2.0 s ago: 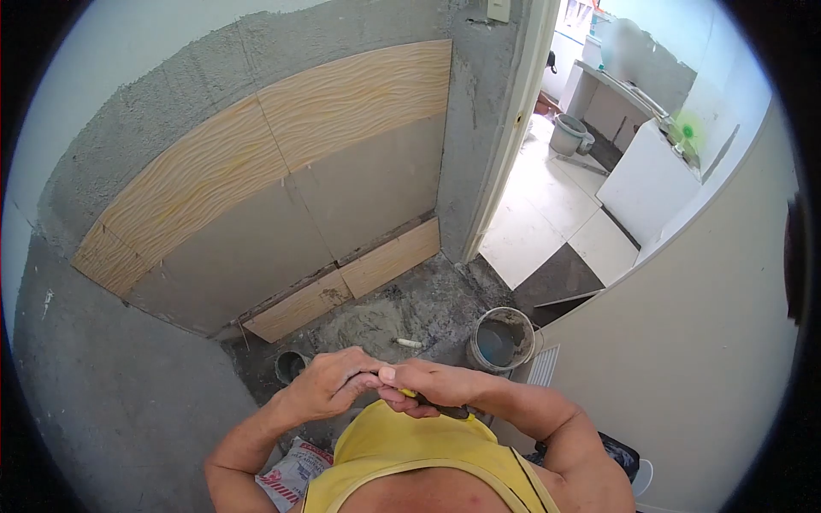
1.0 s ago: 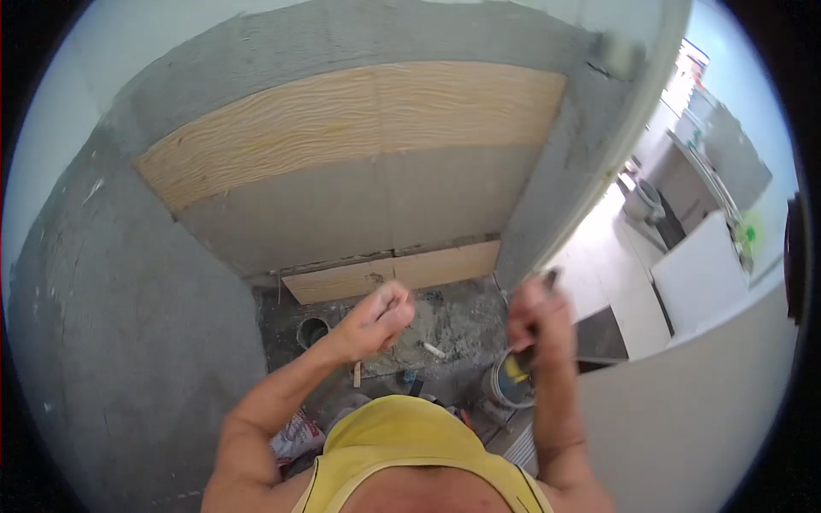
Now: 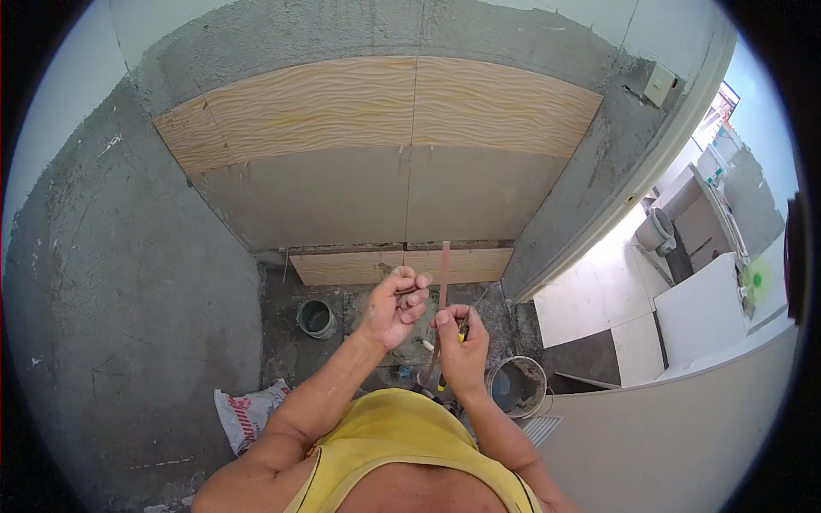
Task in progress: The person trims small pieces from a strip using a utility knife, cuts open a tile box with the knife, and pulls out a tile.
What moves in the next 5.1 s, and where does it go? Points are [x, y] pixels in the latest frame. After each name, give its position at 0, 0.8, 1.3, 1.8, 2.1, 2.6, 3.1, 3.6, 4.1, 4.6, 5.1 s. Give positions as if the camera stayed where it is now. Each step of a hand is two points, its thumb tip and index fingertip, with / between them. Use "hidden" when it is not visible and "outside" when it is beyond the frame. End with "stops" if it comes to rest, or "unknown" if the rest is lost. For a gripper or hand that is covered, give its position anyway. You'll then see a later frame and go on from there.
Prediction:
yellow and black utility knife: [455, 349] [476, 338] [494, 355] [504, 379] [508, 389] [499, 404] [678, 393] [487, 353] [526, 377] [526, 375] [533, 391]
long thin reddish-brown strip: [441, 308] [464, 305] [481, 304] [504, 316] hidden hidden hidden hidden [522, 351] [519, 357] [551, 330]
small brown strip pieces: [407, 291] [431, 308] [445, 305] [471, 316] [469, 329] [465, 351] [471, 338] [477, 327] [482, 317] [509, 319] [536, 320]
left hand: [405, 271]/[407, 277] [459, 310]/[445, 315] [471, 317]/[455, 317] [491, 323]/[501, 307] [495, 341]/[513, 320] [482, 361]/[475, 352] [390, 363]/[379, 362] [489, 276]/[477, 288] [493, 297]/[497, 303] [554, 330]/[552, 325] [557, 325]/[548, 332]
right hand: [445, 314]/[443, 319] [489, 307]/[467, 319] [489, 308]/[473, 318] [500, 323]/[479, 345] [504, 333]/[480, 354] [493, 356]/[482, 388] [723, 375]/[699, 391] [474, 342]/[476, 339] [520, 354]/[518, 360] [523, 354]/[520, 353] [557, 353]/[537, 359]

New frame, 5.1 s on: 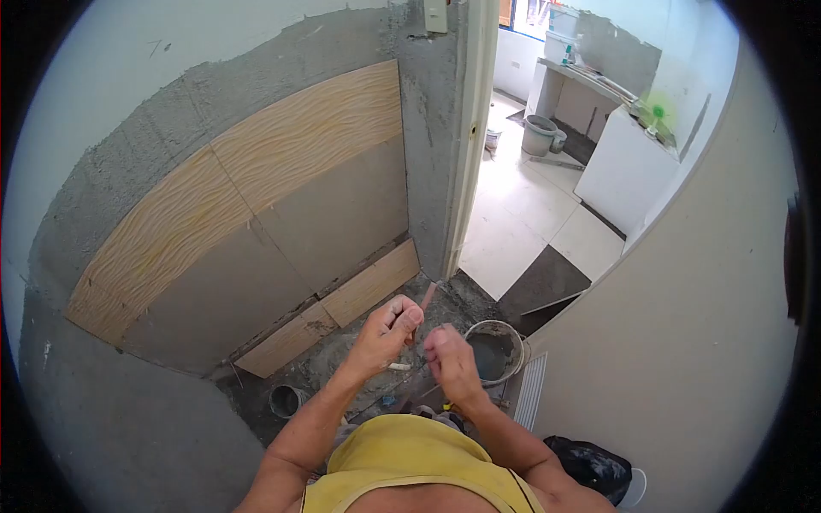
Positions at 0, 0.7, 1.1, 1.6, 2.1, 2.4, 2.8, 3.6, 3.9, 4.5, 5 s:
yellow and black utility knife: [443, 378] [425, 363] [422, 400] [406, 423] [591, 344] [354, 379] [347, 378] [363, 369] [364, 373] [360, 376] [370, 417]
long thin reddish-brown strip: [417, 318] [420, 329] hidden hidden hidden [318, 394] [327, 383] [338, 365] [333, 377] [332, 349] hidden
small brown strip pieces: [395, 318] [382, 337] [368, 357] [349, 386] hidden hidden hidden hidden [311, 349] [307, 360] [310, 397]
left hand: [417, 311]/[419, 320] [406, 336]/[402, 333] [400, 370]/[409, 340] [368, 397]/[370, 387] [312, 417]/[306, 414] [285, 319]/[296, 329] [271, 316]/[287, 329] [312, 336]/[318, 334] [324, 337]/[332, 341] [327, 356]/[322, 355] [328, 401]/[337, 385]
right hand: [440, 333]/[431, 347] [424, 329]/[412, 348] [404, 353]/[405, 391] [378, 379]/[388, 414] [611, 285]/[587, 323] [320, 365]/[329, 358] [318, 358]/[323, 354] [335, 351]/[341, 350] [339, 350]/[344, 353] [338, 346]/[341, 352] [334, 386]/[355, 414]

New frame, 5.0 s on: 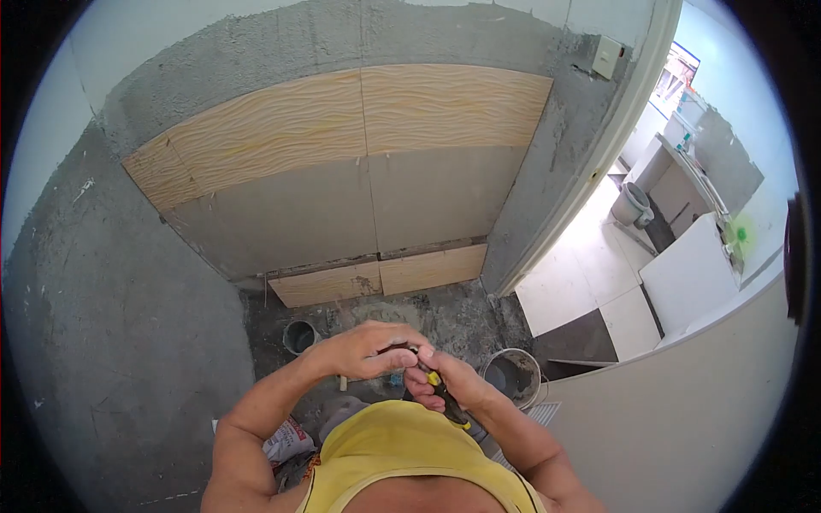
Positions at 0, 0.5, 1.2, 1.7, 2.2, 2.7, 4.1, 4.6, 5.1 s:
yellow and black utility knife: [441, 389] [421, 419] [461, 385] [421, 392] [253, 357] [260, 372] [269, 335] [291, 332] [304, 337]
long thin reddish-brown strip: hidden hidden [215, 390] [219, 334] [241, 351] [247, 365] [225, 325] [268, 310] [266, 309]
small brown strip pieces: [394, 348] [355, 389] hidden hidden hidden hidden hidden hidden hidden
left hand: [413, 359]/[425, 346] [378, 392]/[370, 391] [188, 341]/[192, 352] [191, 301]/[194, 309] [216, 336]/[220, 339] [218, 338]/[228, 346] [225, 325]/[230, 328] [262, 314]/[265, 314] [267, 315]/[275, 302]
right hand: [422, 346]/[425, 381] [390, 412]/[402, 417] [446, 364]/[454, 374] [400, 377]/[406, 380] [242, 354]/[247, 359] [249, 370]/[255, 377] [251, 314]/[265, 325] [277, 306]/[282, 315] [281, 303]/[291, 331]

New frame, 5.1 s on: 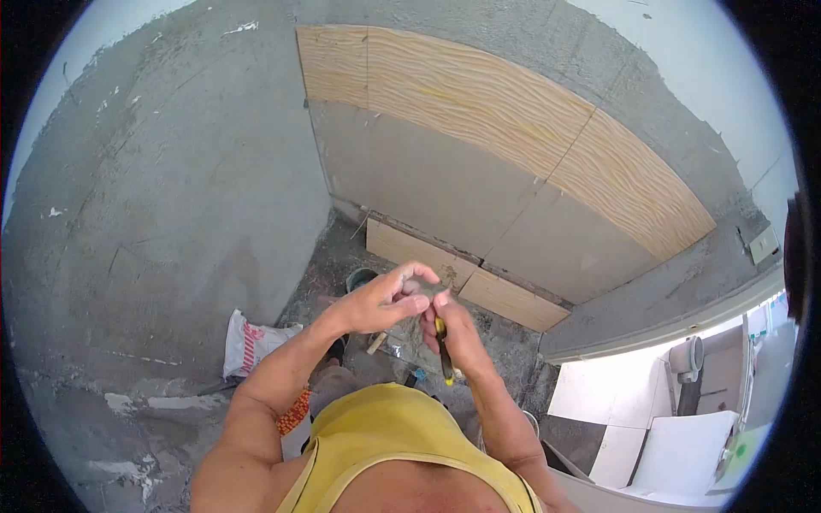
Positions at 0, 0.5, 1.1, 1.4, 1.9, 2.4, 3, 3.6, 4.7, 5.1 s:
yellow and black utility knife: [443, 340] [463, 391] [470, 409] [474, 412] [463, 411] [603, 391] [455, 355] [453, 367] [618, 373] [416, 337]
long thin reddish-brown strip: [421, 290] [386, 300] [373, 311] [371, 319] [368, 308] [378, 353] [406, 320] [419, 307] [403, 301] [397, 299]
left hand: [424, 300]/[434, 289] [429, 353]/[435, 343] [429, 376]/[445, 363] [440, 381]/[451, 368] [429, 380]/[432, 370] [383, 343]/[380, 337] [424, 269]/[426, 266] [416, 308]/[424, 300] [382, 339]/[379, 335] [392, 257]/[391, 260]
right hand: [442, 295]/[430, 323] [454, 344]/[450, 382] [451, 369]/[452, 402] [457, 373]/[456, 407] [446, 374]/[441, 405] [587, 349]/[577, 364] [452, 314]/[448, 312] [441, 328]/[420, 330] [611, 330]/[600, 334] [396, 315]/[405, 312]

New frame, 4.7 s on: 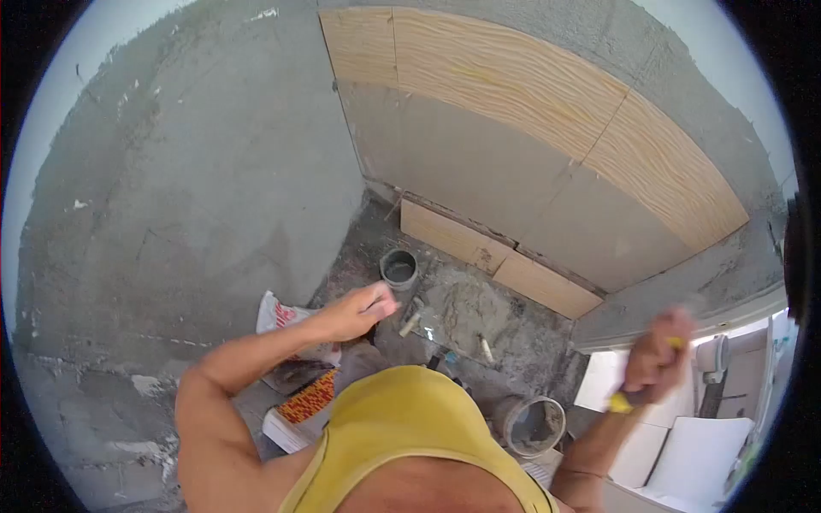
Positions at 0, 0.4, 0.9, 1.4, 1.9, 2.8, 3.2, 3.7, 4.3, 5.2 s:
yellow and black utility knife: [650, 368] [449, 320] [444, 328] [433, 323] [437, 333] [440, 342] [444, 380] [666, 382] [438, 328] [443, 305]
long thin reddish-brown strip: [436, 279] [432, 276] [386, 366] [414, 303] [422, 290] [332, 299] [335, 298] [376, 302] [423, 305] [425, 291]
left hand: [413, 321]/[410, 317] [425, 236]/[424, 239] [368, 242]/[374, 258] [410, 281]/[414, 283] [406, 300]/[404, 296] [416, 304]/[419, 284] [415, 354]/[416, 339] [387, 356]/[381, 352] [347, 232]/[359, 250] [391, 252]/[386, 252]
right hand: [645, 322]/[634, 325] [428, 297]/[438, 294] [429, 304]/[436, 306] [415, 301]/[417, 300] [443, 293]/[425, 304] [436, 294]/[427, 322] [431, 339]/[428, 376] [644, 331]/[639, 358] [411, 312]/[422, 317] [417, 283]/[426, 289]

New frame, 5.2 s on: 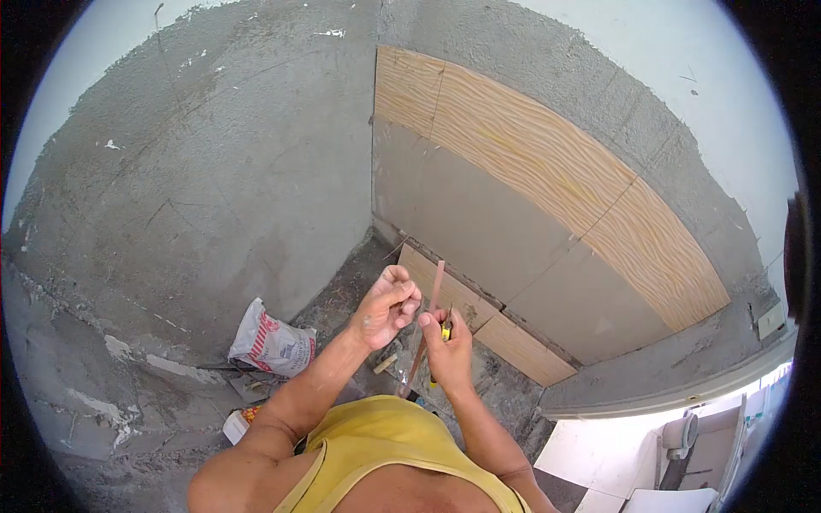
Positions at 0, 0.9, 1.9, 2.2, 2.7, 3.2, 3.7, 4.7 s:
yellow and black utility knife: [444, 340] [453, 354] [446, 423] [623, 384] [457, 436] [411, 448] [407, 431] [401, 472]
long thin reddish-brown strip: [426, 327] [439, 309] hidden hidden hidden [342, 266] hidden hidden
left hand: [408, 284]/[403, 283] [440, 316]/[431, 312] [417, 398]/[413, 392] [365, 367]/[358, 370] [337, 245]/[331, 250] [339, 242]/[335, 244] [361, 334]/[356, 335] [345, 378]/[338, 372]
right hand: [426, 316]/[430, 324] [457, 312]/[448, 320] [429, 396]/[432, 422] [654, 356]/[640, 369] [448, 416]/[450, 426] [415, 428]/[413, 440] [413, 417]/[415, 427] [409, 471]/[408, 475]

